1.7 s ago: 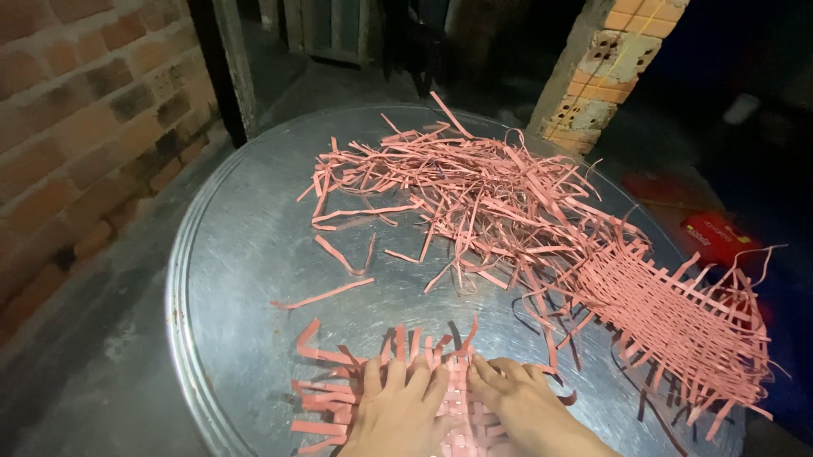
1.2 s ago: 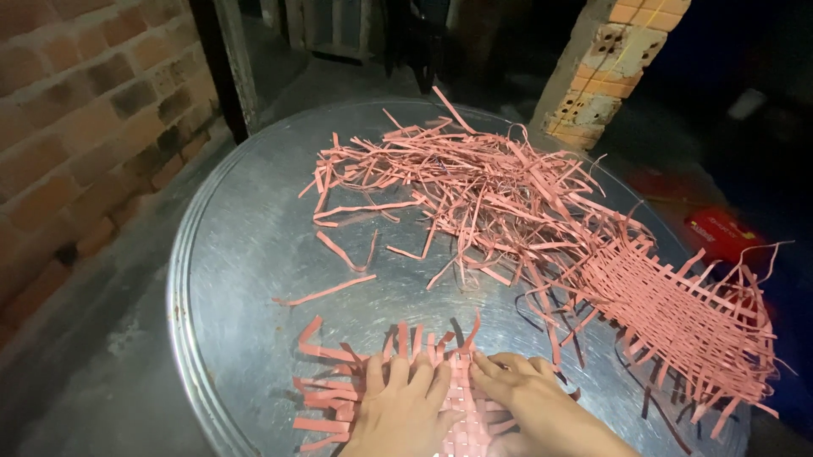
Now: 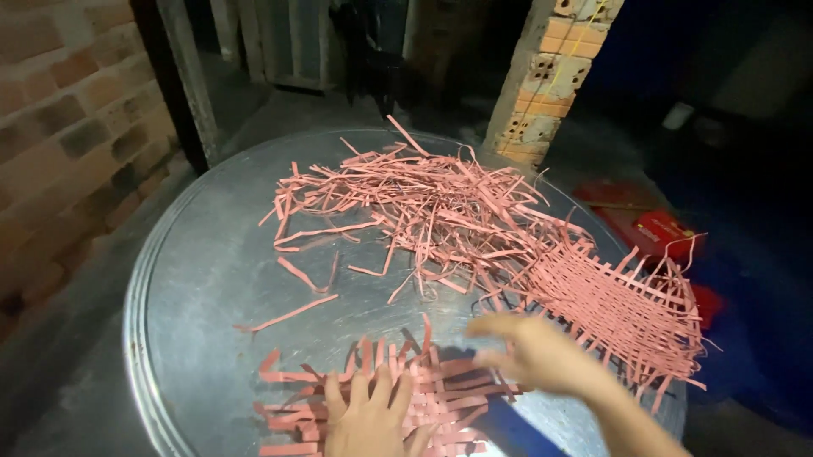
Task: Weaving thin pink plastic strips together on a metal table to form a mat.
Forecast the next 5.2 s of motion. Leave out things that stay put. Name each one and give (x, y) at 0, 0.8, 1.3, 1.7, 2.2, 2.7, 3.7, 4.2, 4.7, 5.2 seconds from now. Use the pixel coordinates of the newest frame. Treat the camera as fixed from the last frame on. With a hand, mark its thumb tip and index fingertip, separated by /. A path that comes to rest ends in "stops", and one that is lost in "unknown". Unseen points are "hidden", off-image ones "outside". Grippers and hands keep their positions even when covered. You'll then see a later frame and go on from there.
long pink plastic strip: (493, 203) (478, 190) (482, 197) (491, 154) (499, 125) (429, 187) stops
pink plastic strip: hidden hidden hidden hidden hidden (489, 207) (471, 219) (418, 370) (405, 370) (410, 438)
left hand: (433, 426)/(402, 374) (417, 382)/(402, 391) (418, 381)/(403, 389) (417, 380)/(402, 386) (414, 378)/(402, 390) (418, 385)/(402, 387) (398, 375)/(399, 375) (383, 360)/(383, 345) (332, 333)/(359, 355) (346, 345)/(334, 398)
right hand: (473, 359)/(462, 338) (506, 224)/(497, 217) (504, 230)/(499, 232) (528, 189)/(527, 184) (538, 173)/(539, 170) (518, 233)/(505, 210) (475, 242)/(469, 275) (433, 392)/(441, 413) (474, 384)/(467, 408) outside

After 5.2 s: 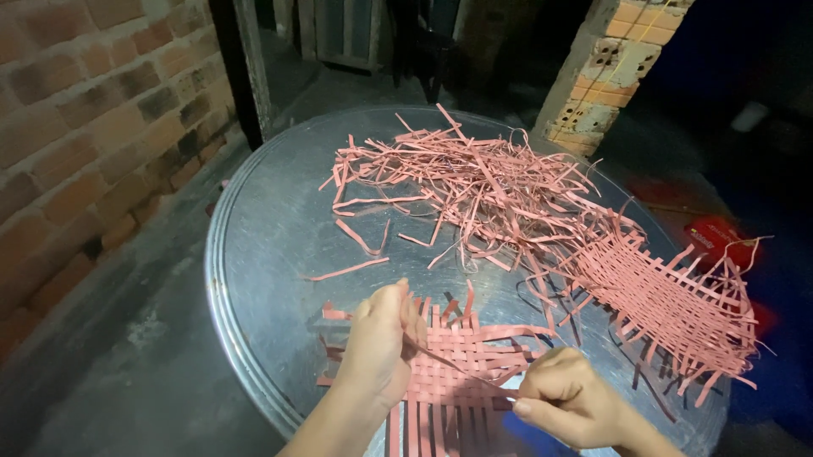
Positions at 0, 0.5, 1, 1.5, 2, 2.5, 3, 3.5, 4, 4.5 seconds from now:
pink plastic strip: (460, 369) (476, 371) (517, 371) (491, 419) (488, 423) (489, 394) (496, 438) (501, 409) (500, 422) (485, 418)
left hand: (405, 287)/(395, 328) (412, 288)/(421, 338) (447, 428)/(455, 411) (472, 410)/(472, 416) (471, 410)/(473, 412) outside/(488, 446) (469, 426)/(486, 416) (493, 410)/(482, 401) (462, 414)/(448, 409) (467, 412)/(453, 405)
right hand: (514, 403)/(540, 417) (535, 373)/(513, 379) (570, 404)/(549, 395) (512, 448)/(489, 439) outside/(491, 447) (537, 414)/(514, 418) (504, 443)/(541, 446) (502, 413)/(497, 411) (519, 434)/(522, 423) (512, 423)/(500, 419)

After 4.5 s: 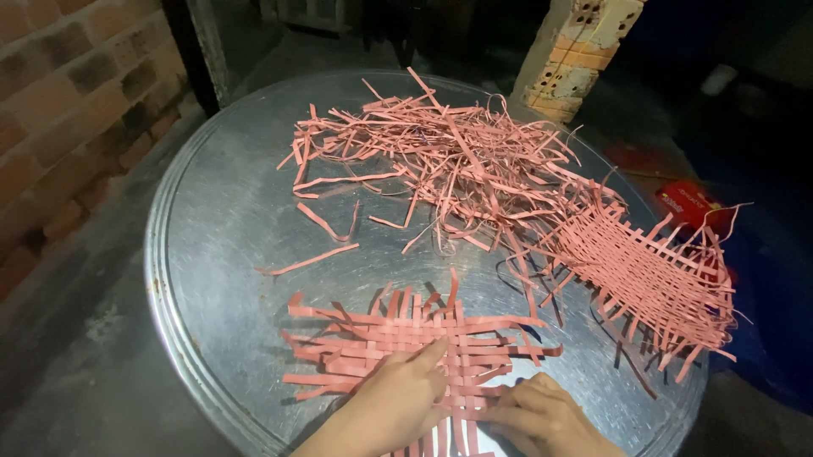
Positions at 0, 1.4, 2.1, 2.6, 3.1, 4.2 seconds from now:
pink plastic strip: (467, 414) (442, 399) (443, 391) (427, 392) (424, 392) (405, 384)
left hand: (448, 408)/(434, 399) (406, 406)/(419, 417) (436, 396)/(437, 379) (397, 444)/(384, 446) (406, 425)/(407, 431) (421, 389)/(421, 395)
right hand: (496, 419)/(483, 416) (449, 409)/(447, 413) (438, 404)/(442, 410) (447, 410)/(439, 396) (445, 404)/(436, 388) (446, 407)/(449, 401)

